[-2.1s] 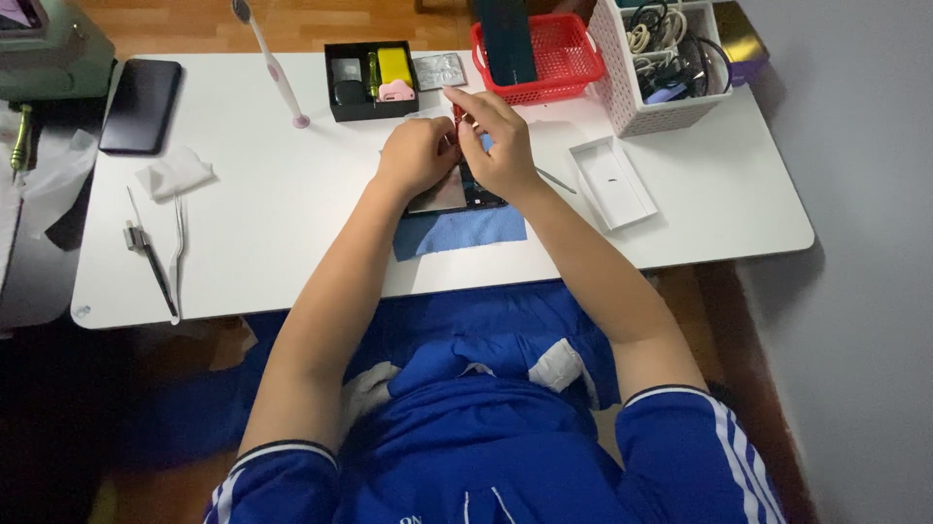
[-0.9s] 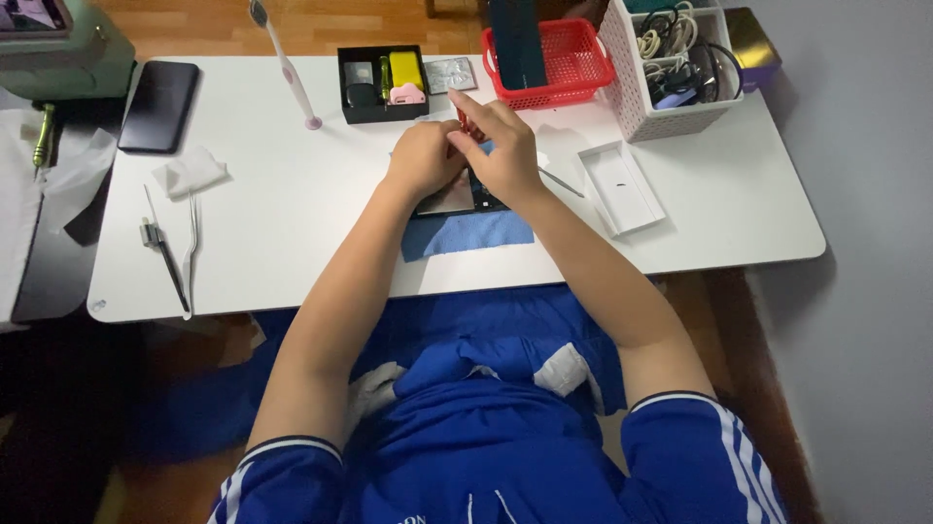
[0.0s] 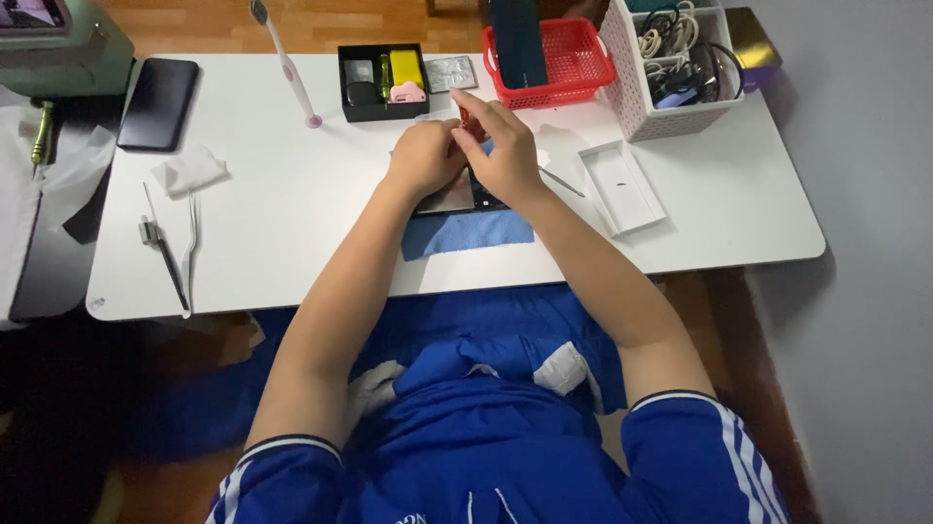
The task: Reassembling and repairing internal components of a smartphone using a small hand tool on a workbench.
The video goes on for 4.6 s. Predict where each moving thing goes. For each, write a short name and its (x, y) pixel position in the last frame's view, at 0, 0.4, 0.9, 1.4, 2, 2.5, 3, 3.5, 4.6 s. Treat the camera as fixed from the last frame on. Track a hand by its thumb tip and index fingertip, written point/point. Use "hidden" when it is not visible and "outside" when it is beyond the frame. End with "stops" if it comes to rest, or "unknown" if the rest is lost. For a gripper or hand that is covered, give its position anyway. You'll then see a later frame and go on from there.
right hand: (453, 131)/(454, 89) (447, 135)/(452, 90) (453, 134)/(453, 88) (455, 133)/(455, 90) (465, 131)/(463, 85) (467, 128)/(463, 85) (468, 125)/(463, 84) (474, 122)/(466, 83) (450, 136)/(455, 88)

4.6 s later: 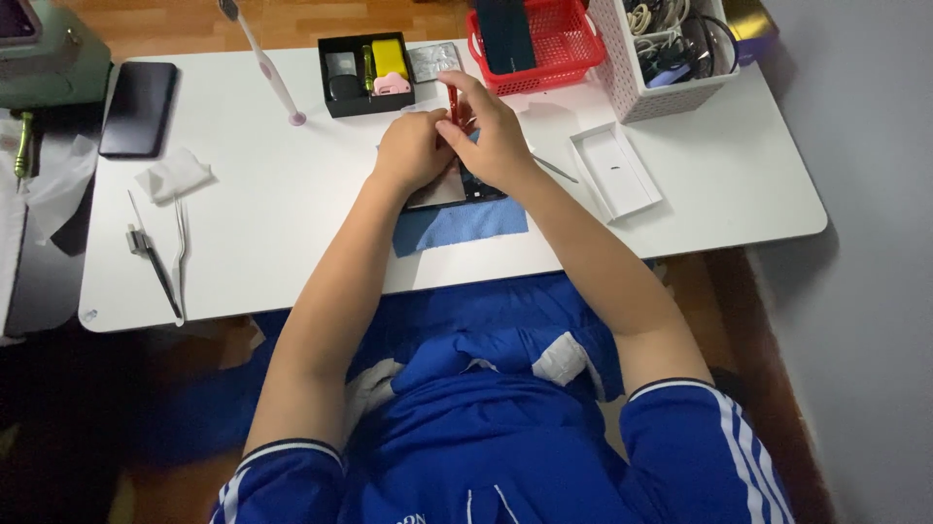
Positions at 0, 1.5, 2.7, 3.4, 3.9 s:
red precision screwdriver: (453, 108) (473, 99) (467, 107) (467, 113) (475, 106)
right hand: (436, 126)/(438, 76) (465, 109)/(463, 67) (449, 111)/(452, 84) (457, 104)/(451, 79) (470, 95)/(464, 69)

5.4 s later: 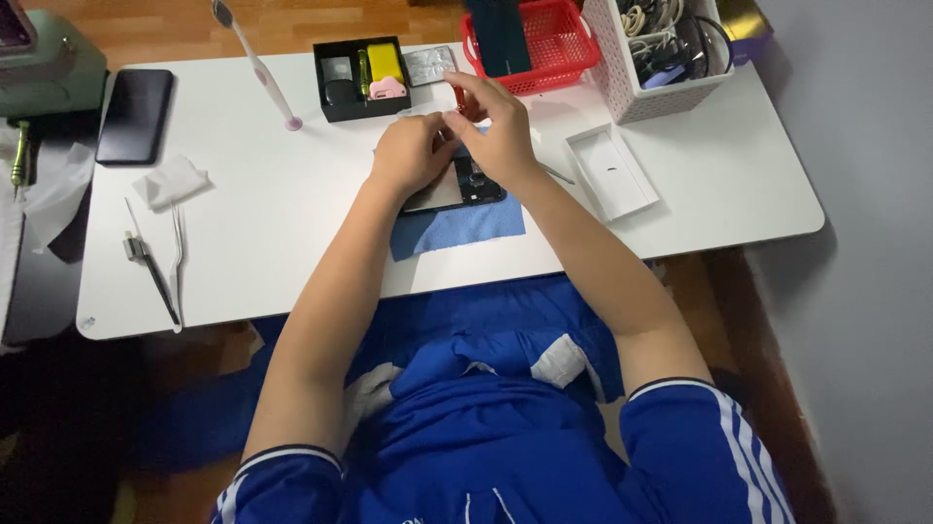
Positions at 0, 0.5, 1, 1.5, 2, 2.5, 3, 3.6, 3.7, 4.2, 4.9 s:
red precision screwdriver: (462, 105) (463, 106) (467, 110) (465, 111) (465, 106) (489, 109) (501, 121) (491, 116) stops
right hand: (445, 113)/(445, 74) (449, 116)/(445, 80) (457, 109)/(452, 76) (465, 105)/(450, 75) (463, 108)/(447, 78) (481, 93)/(492, 64) (494, 103)/(509, 76) (469, 120)/(489, 80) (471, 119)/(485, 83) (463, 127)/(483, 87) (477, 120)/(487, 78)

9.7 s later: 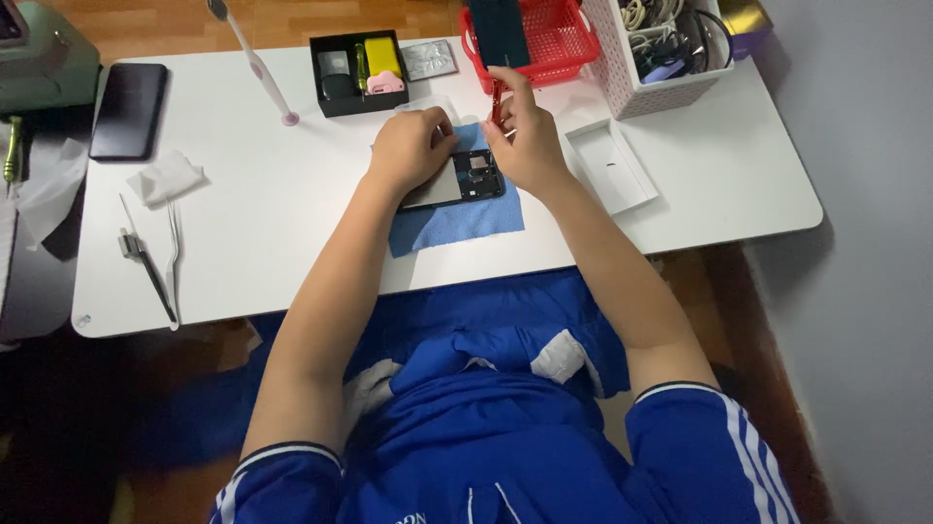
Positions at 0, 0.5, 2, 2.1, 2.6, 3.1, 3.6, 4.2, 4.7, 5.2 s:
red precision screwdriver: (496, 109) (492, 114) (501, 113) (499, 114) (515, 133) stops
right hand: (478, 127)/(492, 72) (475, 127)/(485, 79) (480, 125)/(495, 79) (481, 129)/(495, 79) (497, 139)/(520, 98) (496, 140)/(515, 99) (491, 142)/(505, 104) (491, 140)/(500, 100) (507, 135)/(513, 97) (493, 143)/(503, 101)

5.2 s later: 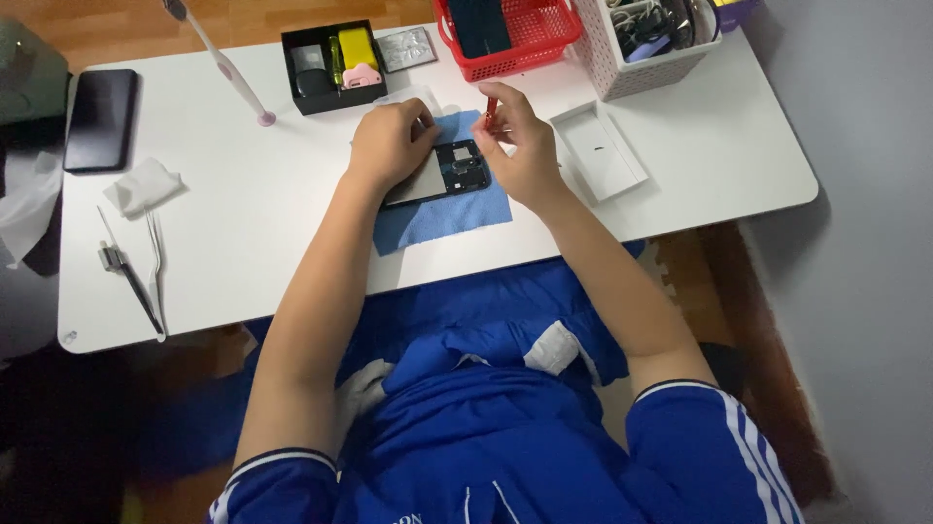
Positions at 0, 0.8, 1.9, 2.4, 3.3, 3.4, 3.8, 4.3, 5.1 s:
red precision screwdriver: (488, 121) (478, 130) (457, 146) (446, 139) (444, 137) (449, 139) (449, 139) (451, 136) (443, 143)
right hand: (474, 133)/(481, 89) (466, 144)/(479, 89) (439, 159)/(450, 111) (439, 148)/(436, 107) (436, 153)/(436, 102) (441, 149)/(444, 99) (435, 149)/(441, 99) (435, 143)/(441, 94) (434, 155)/(435, 101)

